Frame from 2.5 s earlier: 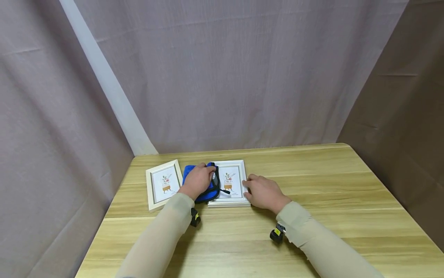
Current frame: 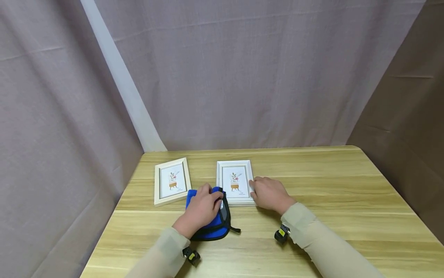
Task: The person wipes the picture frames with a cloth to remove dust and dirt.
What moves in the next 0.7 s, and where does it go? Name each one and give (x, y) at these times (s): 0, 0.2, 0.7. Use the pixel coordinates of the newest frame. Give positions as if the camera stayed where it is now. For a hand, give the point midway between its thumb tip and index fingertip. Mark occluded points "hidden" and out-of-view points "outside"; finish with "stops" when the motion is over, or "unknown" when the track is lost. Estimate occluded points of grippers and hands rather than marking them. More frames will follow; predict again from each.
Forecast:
left hand: (230, 198) (231, 198) (239, 197)

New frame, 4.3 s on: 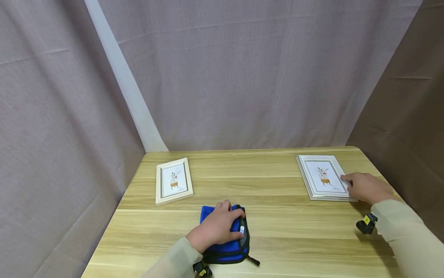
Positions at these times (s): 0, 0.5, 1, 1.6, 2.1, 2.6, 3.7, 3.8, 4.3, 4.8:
blue cloth with black trim: (225, 234) (225, 234) (227, 235) (224, 234) (225, 235) (225, 234) (262, 236) (262, 236) (260, 236) (263, 230)
white ridged picture frame: (325, 178) (334, 178) stops
cream wooden picture frame: (174, 181) (174, 181) (174, 181) (174, 181) (174, 181) (176, 179) (215, 186) (217, 186) (222, 185) (222, 186)
left hand: (252, 227) (253, 227) (255, 228) (225, 195) (178, 185) (177, 188) (215, 192) (217, 192) (221, 192) (221, 192)
right hand: (352, 182) (363, 183) (348, 176) (249, 207) (226, 224) (226, 227) (261, 229) (262, 228) (261, 227) (263, 220)

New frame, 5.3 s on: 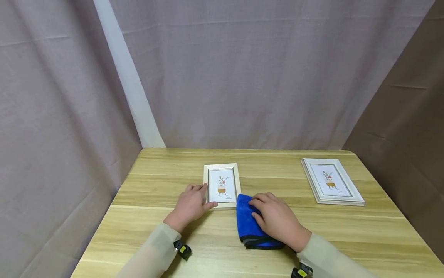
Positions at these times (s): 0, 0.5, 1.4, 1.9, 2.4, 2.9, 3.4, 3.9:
blue cloth with black trim: (260, 222) (259, 219) (256, 208) (253, 196) (251, 186) (251, 180) stops
right hand: (256, 208) (244, 208) (243, 195) (242, 186) (241, 176) (241, 171) stops

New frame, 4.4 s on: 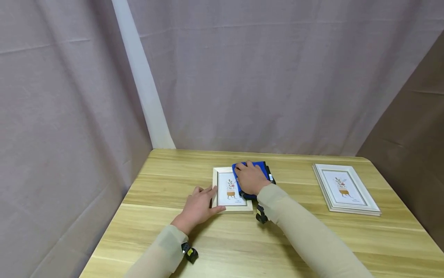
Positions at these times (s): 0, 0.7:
blue cloth with black trim: (253, 180) (243, 177)

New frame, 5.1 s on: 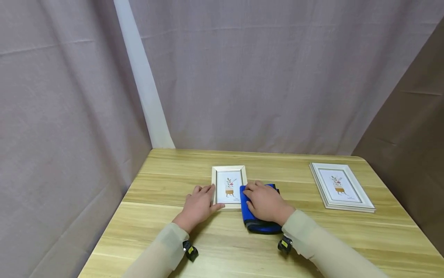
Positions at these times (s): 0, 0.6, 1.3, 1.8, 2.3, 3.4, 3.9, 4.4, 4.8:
blue cloth with black trim: (261, 208) (263, 218) (260, 214) (260, 213) (257, 209) (253, 193) (252, 188) stops
right hand: (252, 196) (252, 207) (248, 205) (247, 203) (245, 197) (243, 183) (243, 179) stops

